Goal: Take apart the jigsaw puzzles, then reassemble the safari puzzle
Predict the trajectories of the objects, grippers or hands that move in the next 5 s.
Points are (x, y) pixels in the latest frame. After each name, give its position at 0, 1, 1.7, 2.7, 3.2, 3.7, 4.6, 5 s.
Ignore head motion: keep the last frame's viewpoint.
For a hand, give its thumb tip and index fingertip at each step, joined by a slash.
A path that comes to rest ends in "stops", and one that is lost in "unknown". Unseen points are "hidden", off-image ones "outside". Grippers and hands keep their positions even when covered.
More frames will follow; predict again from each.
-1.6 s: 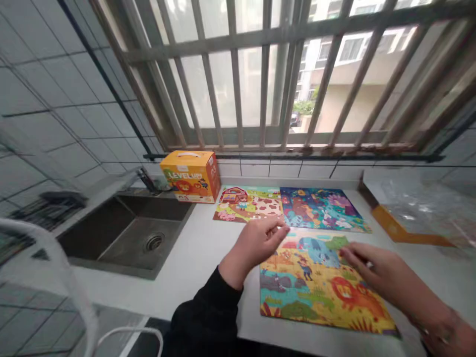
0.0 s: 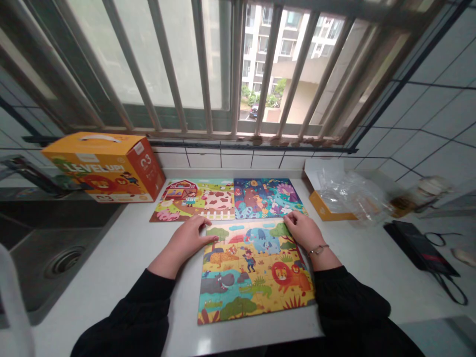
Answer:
safari jigsaw puzzle: (253, 266) (253, 266) (253, 266) (251, 267) (235, 273) (237, 271) stops
clear plastic bags: (351, 196) (351, 196) (357, 192) (254, 193) stops
left hand: (217, 237)/(209, 228) (215, 235)/(209, 228) (215, 235)/(209, 228) (207, 225)/(201, 233) (210, 233)/(200, 231) (211, 242)/(202, 234) (213, 237)/(204, 231) (211, 244)/(205, 233)
right hand: (285, 218)/(287, 224) (288, 216)/(289, 224) (332, 188)/(331, 192) (293, 220)/(295, 226) (273, 212)/(277, 225) (272, 215)/(275, 223) (273, 223)/(274, 221) (274, 221)/(275, 223)

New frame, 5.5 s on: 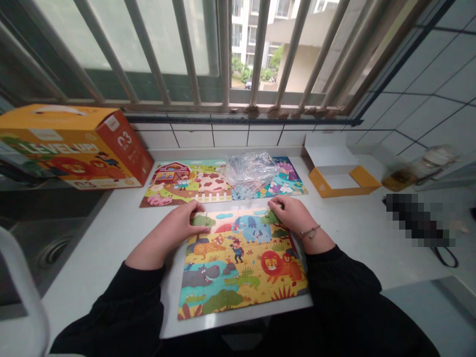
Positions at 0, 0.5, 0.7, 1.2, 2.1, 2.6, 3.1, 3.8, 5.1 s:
left hand: (208, 230)/(203, 216) (209, 231)/(207, 216) (210, 231)/(205, 217) (211, 221)/(208, 212) (210, 226)/(204, 214) (207, 226)/(203, 217) (210, 214)/(203, 212) (217, 228)/(213, 215) (223, 225)/(216, 220)
right hand: (270, 204)/(270, 207) (266, 207)/(270, 210) (266, 209)/(270, 210) (266, 206)/(269, 206) (274, 200)/(281, 212) (267, 225)/(267, 210) (266, 220)/(272, 211) (261, 214)/(268, 210) (260, 213)/(260, 205)

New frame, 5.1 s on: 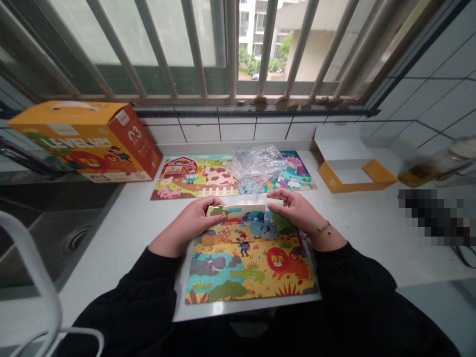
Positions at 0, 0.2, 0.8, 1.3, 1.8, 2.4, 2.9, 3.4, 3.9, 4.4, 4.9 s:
safari jigsaw puzzle: (248, 251) (248, 251) (248, 252) (250, 250) (251, 240) (250, 228) (251, 240) stops
left hand: (229, 217)/(223, 213) (230, 215)/(224, 212) (231, 212)/(225, 209) (228, 206)/(223, 202) (228, 207)/(220, 194) (225, 202)/(221, 203) (232, 215)/(224, 210) (224, 199)/(217, 199) (239, 216)/(235, 206) (236, 212)/(235, 204) (224, 200)/(223, 202)
right hand: (267, 207)/(267, 199) (262, 215)/(260, 204) (258, 231)/(255, 219) (258, 227)/(260, 223) (262, 208)/(267, 211) (270, 199)/(273, 200) (262, 206)/(266, 205) (265, 203)/(267, 207) (262, 206)/(264, 211) (269, 202)/(269, 206) (267, 201)/(265, 201)

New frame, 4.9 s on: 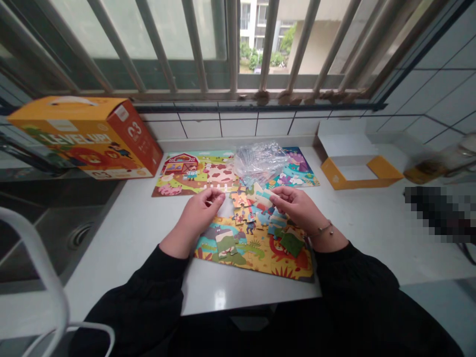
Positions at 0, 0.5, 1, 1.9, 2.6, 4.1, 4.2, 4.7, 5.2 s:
safari jigsaw puzzle: (253, 236) (253, 236) (253, 237) (254, 237) (255, 237) (254, 222) stops
left hand: (224, 197)/(223, 199) (235, 211)/(234, 201) (227, 199)/(226, 197) (242, 221)/(238, 203) (226, 201)/(229, 199) (224, 215)/(213, 208) (225, 214)/(218, 207) (212, 213)/(209, 222) (225, 215)/(218, 213)
right hand: (268, 197)/(266, 198) (264, 203)/(258, 199) (267, 198)/(265, 193) (262, 205)/(260, 198) (273, 202)/(272, 196) (288, 210)/(288, 208) (291, 209)/(288, 205) (299, 220)/(303, 222) (285, 210)/(287, 208)

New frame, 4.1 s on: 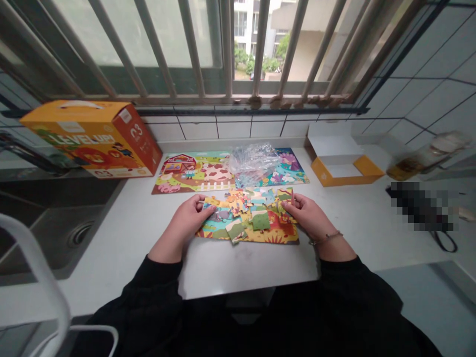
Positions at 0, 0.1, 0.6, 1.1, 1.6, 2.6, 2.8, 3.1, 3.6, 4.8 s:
left hand: (220, 209)/(211, 204) (221, 208)/(215, 203) (210, 208)/(206, 217) (221, 210)/(216, 209) (232, 211)/(225, 206) (233, 217)/(233, 200) (227, 211)/(225, 198) (233, 216)/(229, 199) (226, 212)/(224, 200) (242, 230)/(236, 204)
right hand: (280, 204)/(280, 203) (282, 203)/(280, 201) (291, 214)/(295, 216) (278, 205)/(280, 204) (262, 204)/(267, 200) (260, 202)/(263, 194) (262, 198)/(267, 190) (271, 192)/(274, 186) (262, 200)/(267, 194) (269, 199)/(277, 189)

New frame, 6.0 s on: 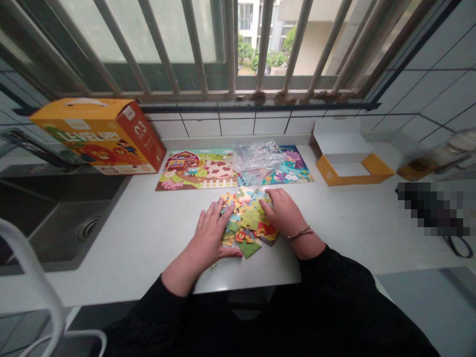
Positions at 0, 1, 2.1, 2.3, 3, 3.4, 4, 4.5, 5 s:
safari jigsaw puzzle: (248, 220) (251, 207) (253, 210) (253, 203) (253, 195) (250, 195) (254, 198) (254, 198) (251, 202)
left hand: (237, 254)/(234, 208) (243, 212)/(228, 190) unknown
right hand: (262, 200)/(263, 191) (264, 198)/(270, 190) (255, 204)/(261, 194) (253, 202)/(259, 188) (254, 191)/(260, 183) (251, 196)/(254, 185) (254, 197)/(257, 192) (262, 192)/(262, 187) (249, 212)/(247, 189)

